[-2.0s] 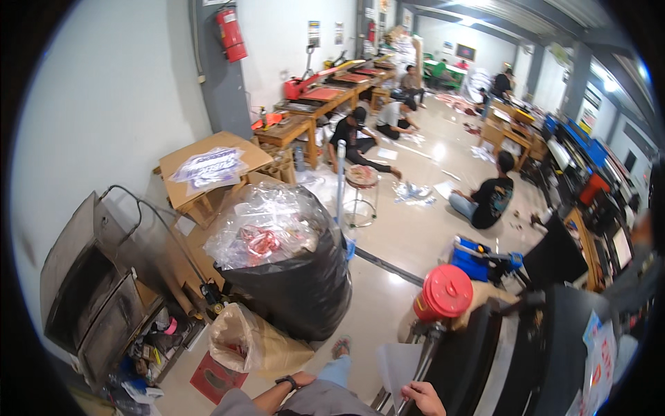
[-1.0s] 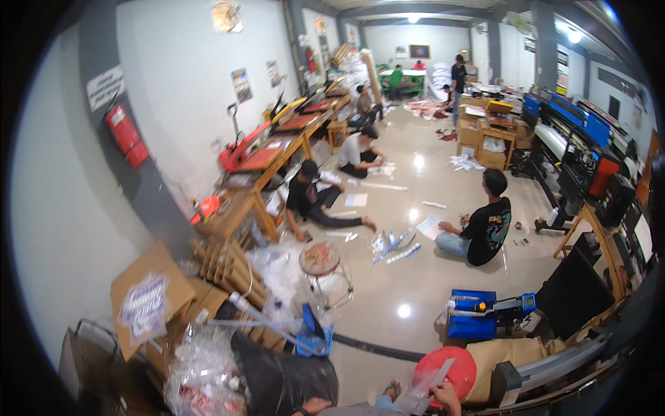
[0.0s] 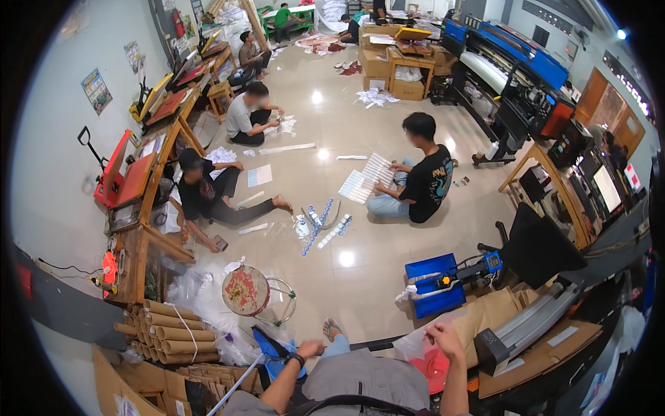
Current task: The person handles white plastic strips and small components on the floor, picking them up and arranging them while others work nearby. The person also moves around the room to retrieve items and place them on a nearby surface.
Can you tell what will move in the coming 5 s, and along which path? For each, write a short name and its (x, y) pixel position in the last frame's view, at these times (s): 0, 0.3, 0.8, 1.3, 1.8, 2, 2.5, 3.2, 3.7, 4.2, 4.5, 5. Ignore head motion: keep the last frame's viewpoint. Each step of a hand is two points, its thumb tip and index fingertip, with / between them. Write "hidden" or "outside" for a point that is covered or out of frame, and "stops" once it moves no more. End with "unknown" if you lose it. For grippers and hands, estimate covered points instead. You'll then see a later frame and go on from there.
translucent film sheet with white lettering: (416, 342) (401, 314) (402, 249) (414, 229) (403, 229) (387, 215) (321, 175) (407, 199) (468, 207) (509, 197) (534, 202) (553, 255)
left hand: (321, 341)/(322, 345) (297, 301)/(302, 302) (307, 296)/(310, 300) (318, 292)/(316, 298) (329, 249)/(331, 255) (318, 249)/(321, 253) (284, 225)/(286, 228) (337, 218)/(337, 222) (383, 193)/(382, 198) (410, 166)/(409, 170) (419, 171)/(418, 176) (460, 167)/(457, 169)
right hand: (431, 327)/(430, 333) (432, 300)/(432, 308) (426, 241)/(429, 250) (417, 221)/(418, 228) (398, 215)/(397, 222) (370, 215)/(371, 222) (331, 178)/(331, 185) (438, 213)/(436, 217) (483, 218)/(483, 223) (536, 196)/(536, 200) (576, 215)/(574, 220) (568, 291)/(563, 295)

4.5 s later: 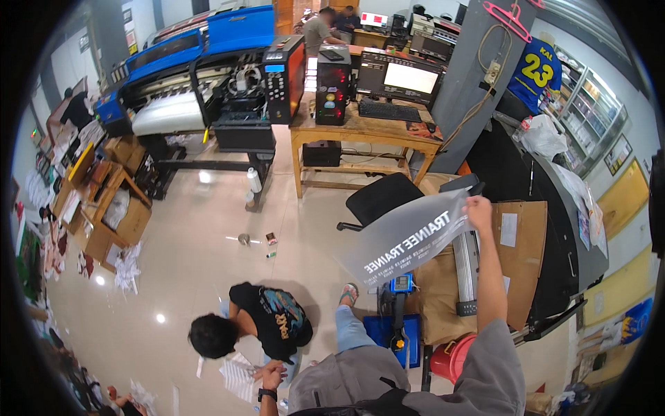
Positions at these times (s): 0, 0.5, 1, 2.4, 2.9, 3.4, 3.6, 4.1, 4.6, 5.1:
translucent film sheet with white lettering: (405, 239) (452, 213) (463, 215) (448, 221) hidden hidden hidden hidden hidden hidden
left hand: (280, 365)/(284, 366) (291, 307)/(290, 307) (289, 278)/(285, 279) (295, 278)/(294, 284) (266, 268)/(270, 275) (236, 278)/(241, 278) (240, 286)/(245, 286) (201, 281)/(207, 284) (138, 290)/(144, 291) (109, 330)/(112, 330)
right hand: (471, 201)/(471, 205) (502, 235)/(500, 242) (515, 236)/(510, 241) (472, 219)/(473, 226) (366, 173)/(374, 168) (251, 195)/(254, 194) (225, 201)/(228, 201) (213, 199)/(215, 199) (151, 206)/(154, 207) (105, 251)/(108, 252)

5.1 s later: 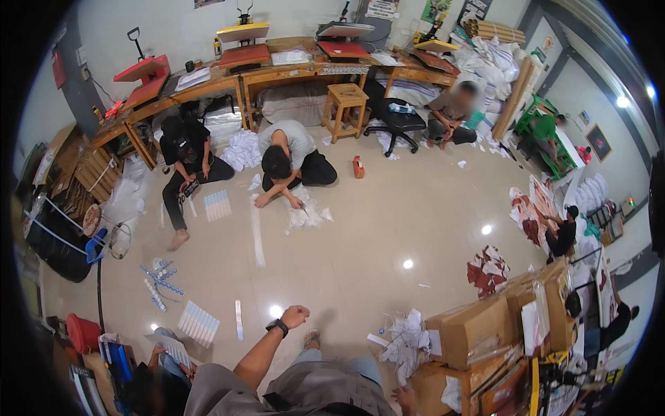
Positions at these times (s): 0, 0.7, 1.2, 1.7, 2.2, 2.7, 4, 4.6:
red tape dispenser: (359, 166) (359, 166) (359, 166) (359, 166) (359, 166) (360, 169) (290, 332) outside
left hand: (306, 314)/(307, 314) (301, 331)/(303, 333) (303, 245)/(303, 250) (361, 213)/(362, 217) (374, 212)/(377, 217) (378, 224)/(383, 228) (391, 381)/(389, 378) outside/(366, 413)
right hand: (397, 389)/(393, 390) (407, 247)/(407, 251) (394, 188)/(396, 191) (370, 168)/(372, 170) (362, 183)/(364, 178) (362, 176)/(366, 179) (294, 322)/(302, 314) outside/(252, 415)

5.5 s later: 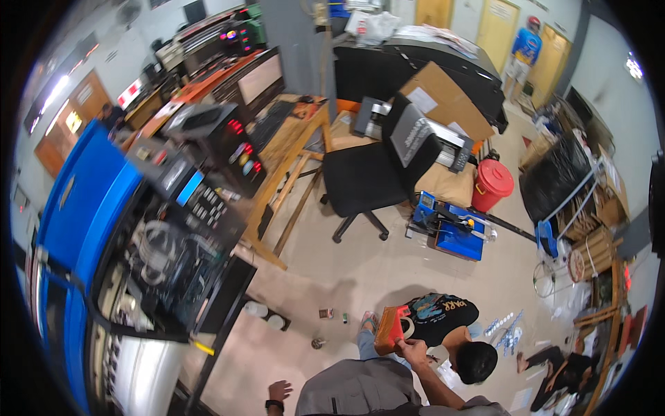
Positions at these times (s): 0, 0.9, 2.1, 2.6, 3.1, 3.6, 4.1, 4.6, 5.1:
translucent film sheet with white lettering: (410, 133) (410, 133) (417, 147) (468, 151) (526, 155) (526, 127) (512, 110) (509, 99) (508, 104)
red tape dispenser: (394, 329) (456, 272) (540, 278) (553, 272) (570, 194) (554, 129) (521, 79) (501, 64) (470, 50)
left hand: (282, 381)/(286, 380) (419, 151)/(413, 158) (413, 134)/(406, 127) (475, 156)/(471, 152) (529, 156)/(525, 153) (531, 130)/(526, 128) (519, 115)/(514, 112) (514, 102)/(509, 101) (517, 108)/(511, 108)
right hand: (398, 340)/(402, 346) (452, 277)/(447, 290) (537, 283)/(532, 289) (548, 274)/(543, 282) (573, 199)/(571, 207) (560, 133)/(560, 137) (529, 85)/(529, 85) (507, 67)/(504, 64) (477, 53)/(473, 52)

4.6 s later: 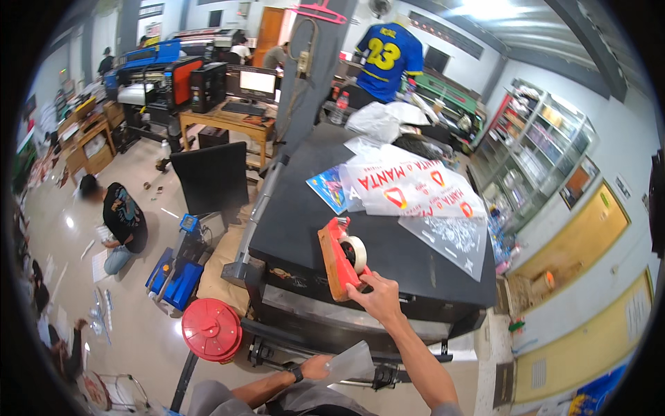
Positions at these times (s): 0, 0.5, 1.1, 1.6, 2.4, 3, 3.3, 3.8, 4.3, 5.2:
translucent film sheet with white lettering: (348, 365) (326, 358) (345, 353) (366, 398) outside outside outside outside (257, 404) (131, 379)
red tape dispenser: (341, 258) (326, 171) (328, 170) (328, 170) (328, 170) (328, 170) (328, 170) (328, 170) (328, 170) hidden
left hand: (331, 371)/(337, 362) (311, 375)/(313, 363) (326, 369)/(334, 359) (349, 388)/(358, 386) outside/(420, 407) outside outside outside/(353, 415) (240, 403)/(243, 399) (127, 379)/(112, 378)
right hand: (351, 287)/(361, 280) (322, 181)/(332, 181) (380, 342)/(375, 341) outside outside outside outside outside/(373, 414) outside (138, 367)/(141, 361)

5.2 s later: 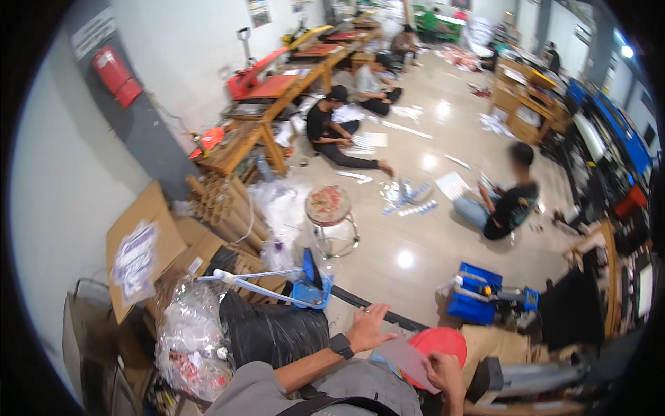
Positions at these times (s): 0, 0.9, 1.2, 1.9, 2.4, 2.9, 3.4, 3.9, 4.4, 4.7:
translucent film sheet with white lettering: (405, 360) (448, 298) (450, 268) (451, 202) (436, 187) (433, 176) (458, 166) (493, 167) (496, 175) (490, 182)
left hand: (396, 336)/(388, 307) (438, 286)/(427, 261) (447, 258)/(452, 237) (442, 188)/(447, 177) (426, 186)/(426, 187) (426, 180)/(423, 181) (450, 161)/(452, 161) (492, 164)/(493, 161) (498, 162)/(502, 163) (486, 151)/(492, 150)
right hand: (422, 366)/(428, 367) (457, 294)/(462, 294) (453, 265)/(457, 267) (454, 210)/(457, 216) (440, 188)/(442, 193) (434, 179)/(436, 173) (473, 166)/(473, 171) (503, 175)/(510, 171) (500, 176)/(501, 181) (498, 192)/(500, 196)

